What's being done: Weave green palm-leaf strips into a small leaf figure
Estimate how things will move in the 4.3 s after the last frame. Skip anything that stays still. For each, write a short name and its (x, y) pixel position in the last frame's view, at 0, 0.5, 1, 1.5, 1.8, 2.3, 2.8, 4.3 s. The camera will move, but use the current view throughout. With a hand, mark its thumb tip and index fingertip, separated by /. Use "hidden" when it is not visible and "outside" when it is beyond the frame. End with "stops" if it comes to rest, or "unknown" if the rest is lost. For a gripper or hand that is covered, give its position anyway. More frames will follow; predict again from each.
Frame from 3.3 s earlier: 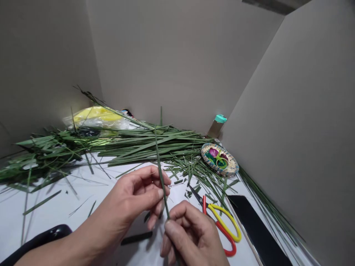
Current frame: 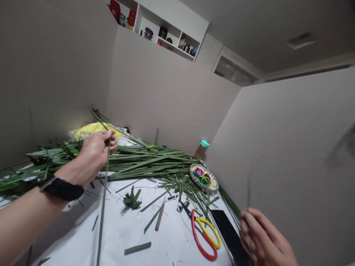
long green palm-leaf strip: (105, 185) (134, 182) (177, 179) (181, 174) (183, 175) (185, 170) (187, 170) (182, 163)
right hand: (238, 200)/(233, 205) (168, 177)/(165, 182) (176, 178)/(169, 187) (178, 177)/(178, 181) (182, 180)/(183, 188) (185, 160)/(187, 166) (184, 160)/(188, 167) (191, 157)/(194, 167)

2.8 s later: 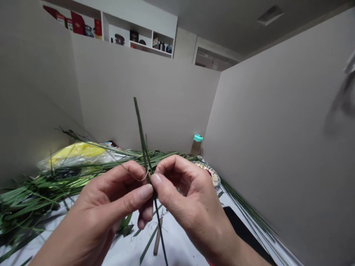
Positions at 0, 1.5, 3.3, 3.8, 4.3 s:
long green palm-leaf strip: (153, 189) (142, 182) (89, 151) (114, 176) (100, 193)
left hand: (159, 184)/(149, 186) (150, 178)/(143, 178) (68, 134)/(63, 138) (93, 134)/(88, 139) (119, 142)/(111, 144)
right hand: (145, 177)/(154, 185) (151, 172)/(158, 184) unknown

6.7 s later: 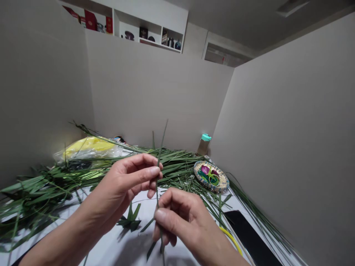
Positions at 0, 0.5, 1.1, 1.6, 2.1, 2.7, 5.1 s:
long green palm-leaf strip: (157, 191) (173, 188) (177, 189) (178, 193) (176, 192) (175, 192) (170, 198)
left hand: (166, 169)/(160, 166) (188, 193)/(172, 190) (183, 187)/(177, 182) (176, 195)/(173, 190) (171, 193)/(169, 189) (179, 190)/(173, 183) (163, 197)/(165, 188)
right hand: (149, 215)/(161, 220) (173, 181)/(176, 187) (175, 189)/(181, 192) (173, 186)/(177, 193) (174, 194)/(181, 198) (174, 190)/(179, 193) (169, 201)/(170, 185)

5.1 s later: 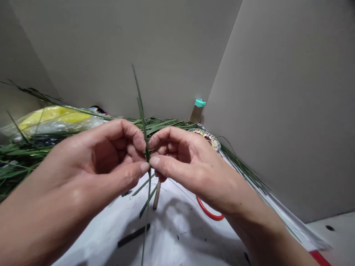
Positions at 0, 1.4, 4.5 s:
long green palm-leaf strip: (149, 164) (153, 158) hidden
left hand: (141, 164)/(141, 153) (153, 150)/(139, 134) unknown
right hand: (145, 167)/(146, 149) (151, 173)/(149, 153) outside

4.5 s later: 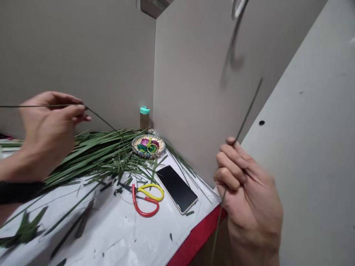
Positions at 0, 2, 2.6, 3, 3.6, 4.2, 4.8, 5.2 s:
long green palm-leaf strip: hidden hidden hidden (45, 228) outside (27, 263) (51, 248) outside
thin palm-leaf offcut: (236, 142) (183, 190) (181, 124) hidden hidden hidden hidden hidden
right hand: (231, 145)/(237, 144) (197, 210)/(195, 199) (186, 128)/(190, 126) (146, 104)/(150, 97) (36, 257)/(28, 254) (52, 245)/(55, 245) (72, 236)/(58, 242) (36, 258)/outside

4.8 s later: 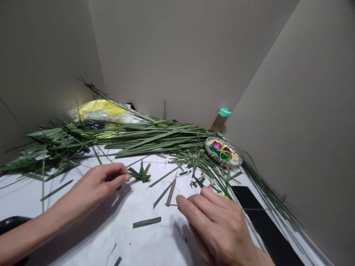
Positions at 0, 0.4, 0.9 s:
long green palm-leaf strip: (176, 205) (175, 217) (169, 221)
left hand: (135, 176)/(125, 185) (170, 203)/(163, 198) (157, 193)/(157, 192)
right hand: (192, 207)/(178, 203) (190, 216)/(181, 226) (174, 216)/(171, 239)

